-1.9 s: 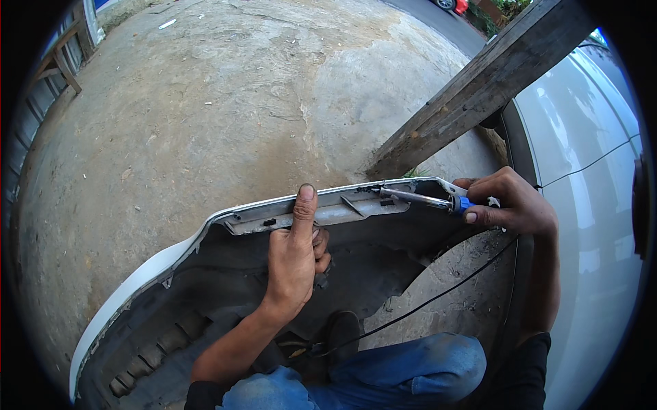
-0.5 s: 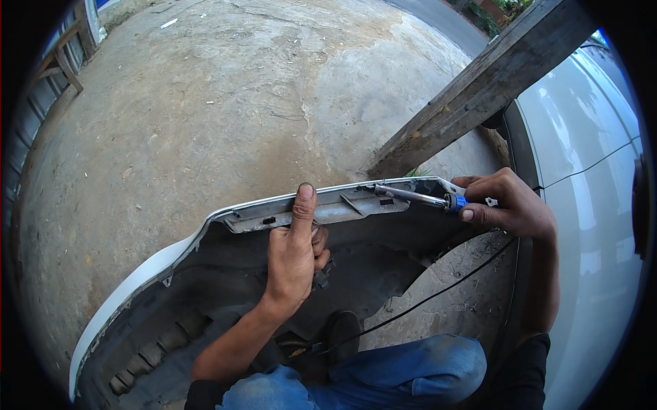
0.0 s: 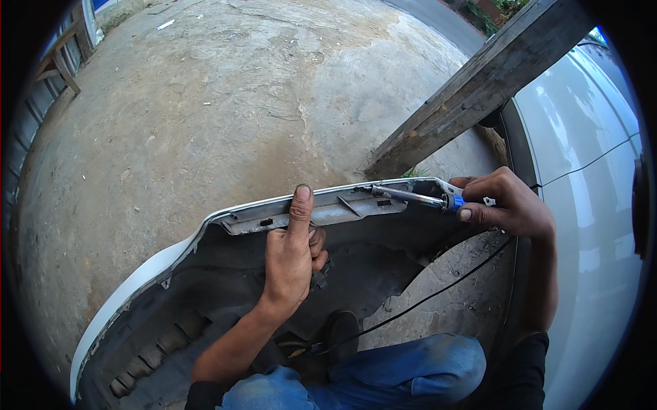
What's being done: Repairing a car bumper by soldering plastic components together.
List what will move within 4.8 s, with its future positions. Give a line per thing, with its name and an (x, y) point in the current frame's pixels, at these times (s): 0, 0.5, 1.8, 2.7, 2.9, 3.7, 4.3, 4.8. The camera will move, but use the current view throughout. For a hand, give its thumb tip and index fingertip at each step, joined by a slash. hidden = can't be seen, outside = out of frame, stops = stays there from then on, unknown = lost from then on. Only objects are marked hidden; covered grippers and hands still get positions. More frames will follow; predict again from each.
right hand: (462, 222)/(459, 208) (460, 222)/(459, 209) (461, 223)/(459, 209) (460, 225)/(465, 220) (459, 223)/(465, 222) stops

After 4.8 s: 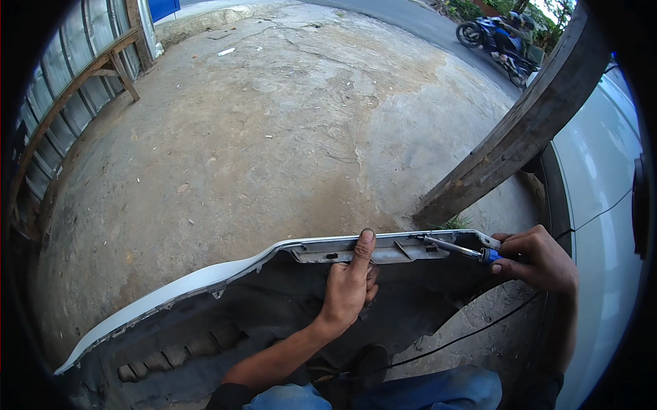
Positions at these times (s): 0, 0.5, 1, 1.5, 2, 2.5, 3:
blue-handled soldering iron: (483, 255) (479, 256) (479, 256) (478, 255) (481, 261) (474, 253) (468, 256)

